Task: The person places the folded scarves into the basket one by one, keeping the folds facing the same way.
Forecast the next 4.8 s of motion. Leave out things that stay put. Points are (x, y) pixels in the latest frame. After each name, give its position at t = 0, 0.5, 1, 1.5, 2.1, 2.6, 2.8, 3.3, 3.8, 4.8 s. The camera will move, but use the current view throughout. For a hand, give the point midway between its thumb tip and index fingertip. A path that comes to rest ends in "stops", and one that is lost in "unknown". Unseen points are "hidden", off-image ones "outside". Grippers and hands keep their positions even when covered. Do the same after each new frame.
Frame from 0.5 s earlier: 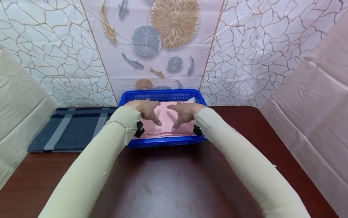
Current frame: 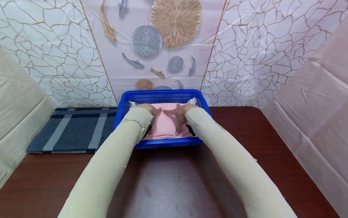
left hand: (158, 119) (160, 123) (158, 138) (156, 147) (156, 143) (149, 138) (139, 129) (97, 116) (70, 116) (50, 136)
right hand: (173, 122) (176, 122) (182, 134) (183, 140) (182, 138) (182, 136) (176, 131) (142, 141) (111, 149) (107, 139)

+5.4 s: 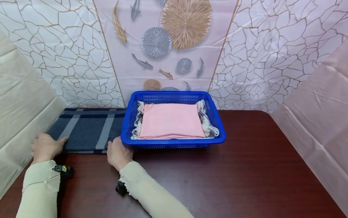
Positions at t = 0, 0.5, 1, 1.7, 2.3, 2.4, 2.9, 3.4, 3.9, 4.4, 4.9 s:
dark blue-gray plaid scarf: (86, 130) (84, 132) (82, 137) (71, 137) (75, 131) (79, 130) (95, 124) (124, 118) (154, 113) (171, 109) (174, 112)
left hand: (59, 137) (55, 133) (59, 133) (49, 126) (56, 117) (60, 115) (72, 109) (101, 101) (134, 98) (149, 98) (155, 104)
right hand: (115, 146) (115, 137) (106, 142) (95, 134) (111, 140) (117, 138) (140, 130) (168, 124) (196, 114) (210, 110) (212, 112)

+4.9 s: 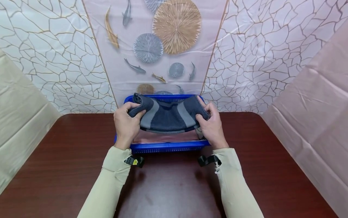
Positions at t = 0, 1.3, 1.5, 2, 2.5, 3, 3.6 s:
dark blue-gray plaid scarf: (167, 115) (166, 122) stops
left hand: (148, 107) (141, 126) (153, 127) (161, 130) (165, 136) stops
right hand: (204, 114) (202, 124) (192, 124) (186, 131) (182, 135) (180, 137) (184, 136)

